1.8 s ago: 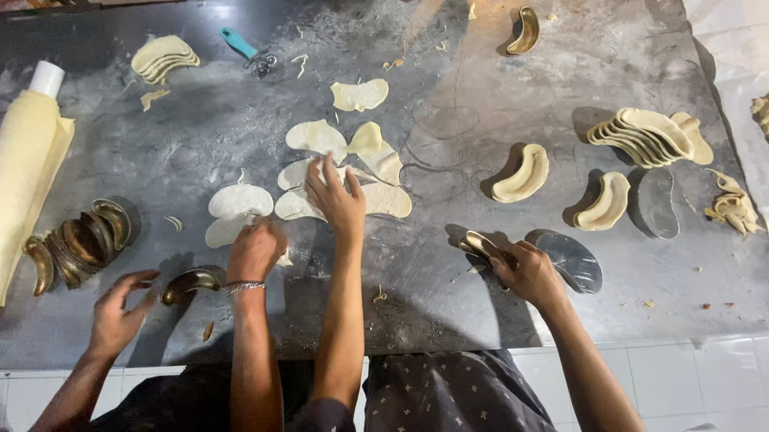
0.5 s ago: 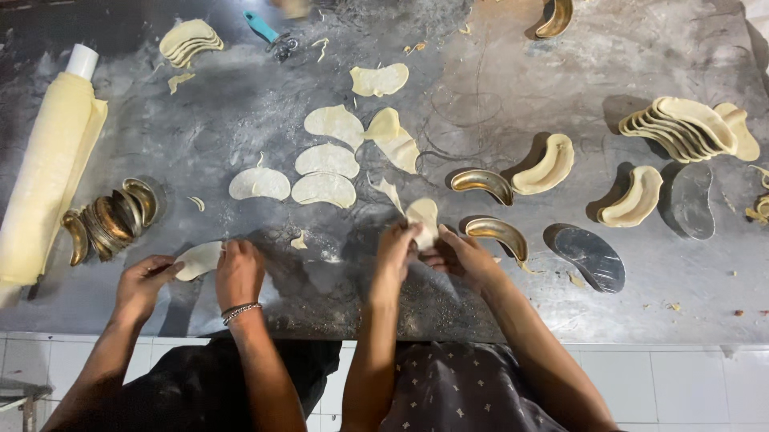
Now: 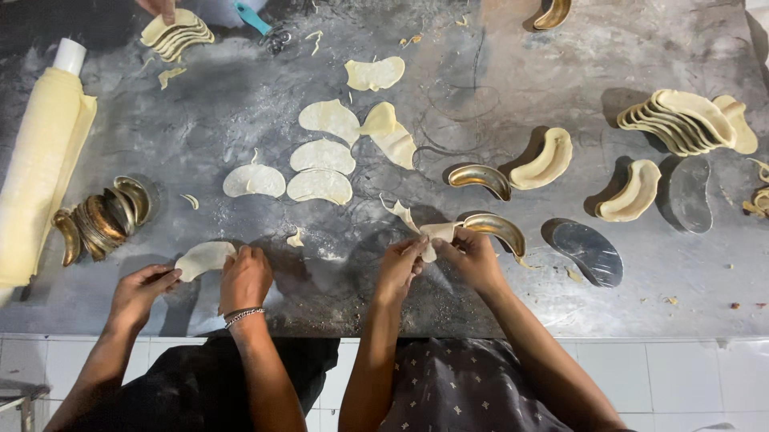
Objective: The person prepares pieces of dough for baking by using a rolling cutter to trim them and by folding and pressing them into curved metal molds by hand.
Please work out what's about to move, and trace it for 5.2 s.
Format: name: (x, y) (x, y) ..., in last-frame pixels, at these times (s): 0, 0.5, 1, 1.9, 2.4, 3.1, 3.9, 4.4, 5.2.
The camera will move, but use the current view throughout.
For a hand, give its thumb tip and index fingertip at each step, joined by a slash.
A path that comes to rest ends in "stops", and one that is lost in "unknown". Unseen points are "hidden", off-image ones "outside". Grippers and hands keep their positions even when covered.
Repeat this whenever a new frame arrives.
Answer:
kidney-shaped dough piece: (436, 236) (442, 238) (467, 236) (470, 262) (478, 266) (475, 280) (499, 263) (504, 231) (499, 236)
small ragged dough scrap: (400, 212) (403, 214) (412, 221) (420, 225) stops
left hand: (427, 238)/(428, 244) (423, 229)/(424, 232) (413, 229)/(414, 227) (466, 265)/(462, 255) (464, 273)/(463, 261) (473, 279)/(472, 275) (476, 255)/(474, 251) (474, 223)/(473, 217) (465, 235)/(461, 232)
right hand: (427, 241)/(435, 247) (430, 240)/(438, 240) (457, 228)/(465, 225) (488, 249)/(503, 252) (489, 254)/(499, 243) (474, 281)/(474, 257) (509, 273)/(513, 269) (519, 244)/(524, 234) (517, 251)/(526, 249)

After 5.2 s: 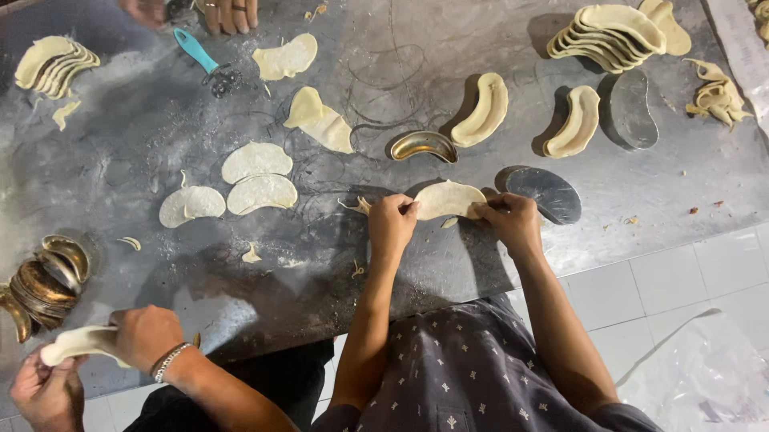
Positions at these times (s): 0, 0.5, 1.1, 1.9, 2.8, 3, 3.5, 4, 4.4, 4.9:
curved metal mold: (451, 204) (448, 208) (455, 203) (447, 196) (447, 203) (447, 206) (449, 229) (438, 205) (428, 204) (436, 205)
kidney-shaped dough piece: (449, 199) (448, 204) (454, 199) (447, 194) (448, 200) (447, 203) (453, 226) (451, 202) (442, 202) (445, 202)
left hand: (418, 205)/(414, 203) (423, 211)/(411, 209) (424, 206)/(413, 204) (420, 205)/(420, 201) (428, 219)/(432, 224) (429, 221)/(432, 228) (437, 238)/(443, 248) (420, 213)/(425, 220) (418, 216)/(420, 214) (421, 217)/(426, 218)
right hand: (472, 208)/(481, 204) (470, 208)/(483, 204) (473, 204)/(480, 198) (462, 200)/(469, 191) (466, 201)/(466, 204) (468, 207)/(477, 212) (457, 228)/(461, 207) (465, 198)/(460, 191) (457, 200)/(455, 189) (467, 204)/(461, 202)

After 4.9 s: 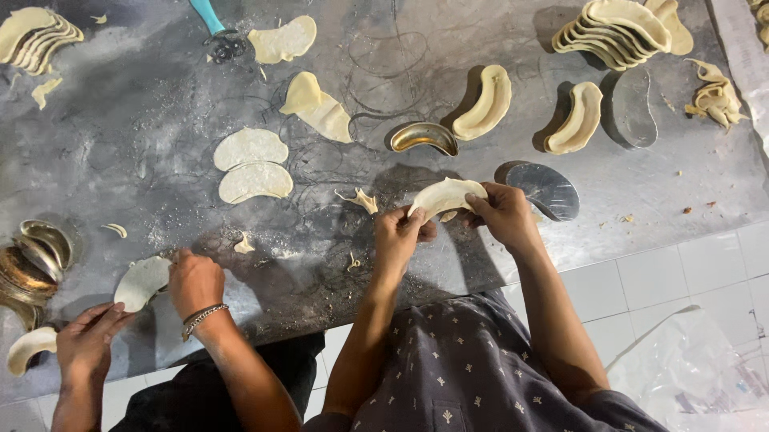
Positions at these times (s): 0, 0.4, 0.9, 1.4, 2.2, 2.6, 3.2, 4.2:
curved metal mold: (446, 198) (449, 214) (454, 198) (442, 208) (430, 214) (420, 203) (428, 190) (470, 250)
kidney-shaped dough piece: (446, 194) (449, 211) (454, 194) (439, 204) (427, 211) (420, 200) (430, 186) (466, 247)
left hand: (421, 209)/(426, 211) (436, 220)/(438, 217) (429, 206)/(428, 207) (412, 198)/(427, 208) (406, 211)/(416, 210) (398, 202)/(408, 199) (404, 208)/(413, 200) (453, 247)/(453, 243)
right hand: (469, 197)/(463, 195) (465, 208)/(474, 194) (477, 197)/(469, 192) (479, 187)/(465, 197) (457, 207)/(462, 166) (436, 239)/(437, 195) (407, 285)/(388, 231) (479, 250)/(477, 235)

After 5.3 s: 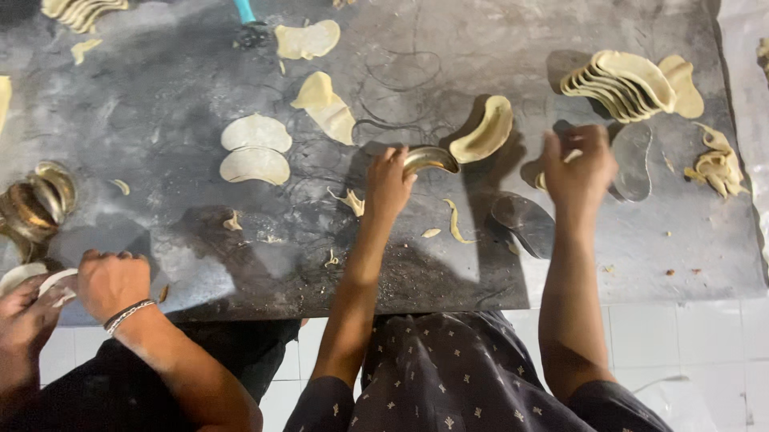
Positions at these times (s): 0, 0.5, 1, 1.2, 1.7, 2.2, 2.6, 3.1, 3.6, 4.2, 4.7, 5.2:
curved metal mold: (429, 158) (409, 244) (388, 256) (360, 261) (339, 260) (388, 259) (408, 260) (408, 260) hidden hidden hidden (401, 253)
kidney-shaped dough piece: (555, 170) (578, 160) stops
kidney-shaped dough piece: (256, 132) (256, 132) (256, 132) (256, 132) (279, 124) (381, 160) (419, 216) (454, 209) (412, 248) (405, 253) (403, 256) (405, 249)
left hand: (413, 174)/(406, 149) (392, 263)/(382, 239) (364, 278)/(349, 256) (224, 268)/(215, 252) (35, 274)/(48, 269) (8, 279)/(23, 281) (46, 276)/(59, 285) (54, 277)/(63, 282) (73, 277)/(72, 277) (383, 258)/(377, 253) (379, 270)/(367, 259) (376, 265)/(370, 257)
right hand: (551, 134)/(571, 131) (419, 104)/(423, 87) (334, 55)/(335, 39) (238, 114)/(236, 91) (262, 116)/(280, 108) (373, 150)/(383, 159) (409, 220)/(424, 221) (447, 208)/(461, 205) (417, 250)/(410, 241) (426, 255)/(430, 251) (426, 258)/(433, 249) (433, 253)/(439, 250)

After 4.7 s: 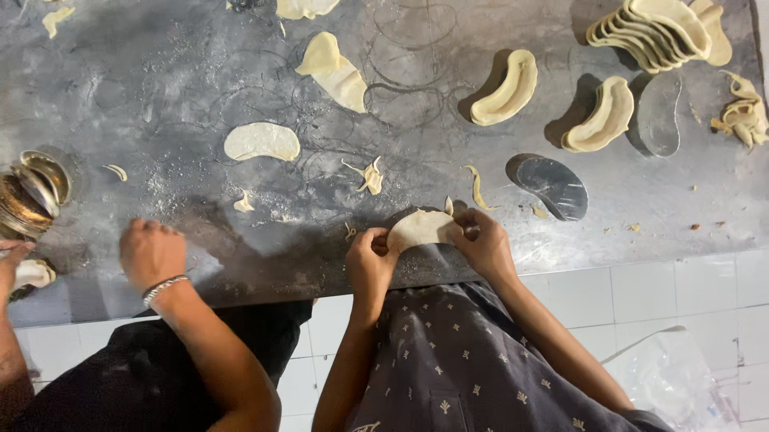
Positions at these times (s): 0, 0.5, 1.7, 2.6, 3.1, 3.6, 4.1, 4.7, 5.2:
curved metal mold: hidden (424, 226) (426, 218) (425, 215) (422, 213) (424, 209) (428, 223) (427, 203) (432, 199)
kidney-shaped dough piece: (423, 229) (424, 222) (427, 215) (426, 212) (423, 209) (425, 206) (430, 219) (429, 199) (434, 196)
left hand: (400, 245)/(387, 234) (395, 240)/(388, 233) (395, 226)/(393, 227) (400, 222)/(404, 218) (412, 226)/(403, 218) (402, 218)/(402, 214) (417, 230)/(418, 217) (403, 214)/(407, 203) (400, 202)/(409, 194)
right hand: (449, 230)/(454, 220) (455, 225)/(461, 221) (454, 225)/(462, 219) (440, 218)/(445, 206) (441, 209)/(446, 207) (447, 211)/(447, 198) (442, 217)/(458, 207) (448, 203)/(456, 192) (461, 201)/(460, 206)

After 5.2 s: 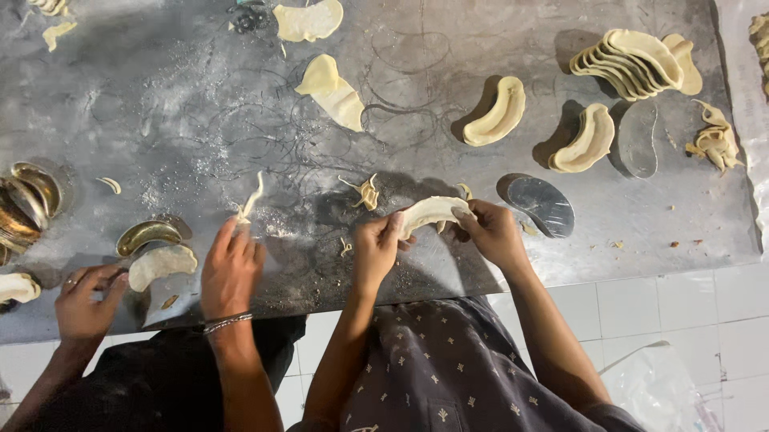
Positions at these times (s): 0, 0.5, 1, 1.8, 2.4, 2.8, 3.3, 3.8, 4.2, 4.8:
curved metal mold: (430, 215) (429, 216) (420, 223) (409, 216) (407, 219) (407, 211) (453, 273) (517, 105) (499, 114) hidden
kidney-shaped dough piece: (430, 211) (429, 212) (420, 221) (410, 213) (407, 216) (407, 208) (451, 270) (515, 102) (498, 111) (498, 115)
left hand: (398, 217)/(406, 209) (421, 235)/(409, 219) (390, 213)/(416, 226) (390, 209)/(411, 213) (391, 212)/(408, 207) (390, 209)/(405, 213) (450, 242)/(446, 245) (427, 229)/(423, 223) (408, 246)/(406, 238) (338, 230)/(300, 215)
right hand: (457, 217)/(456, 222) (452, 214)/(449, 216) (453, 200)/(452, 224) (418, 240)/(422, 209) (408, 217)/(402, 167) (434, 321)/(431, 299) (458, 264)/(462, 253) (524, 121)/(525, 134) (501, 118)/(505, 143) (609, 139)/(650, 115)

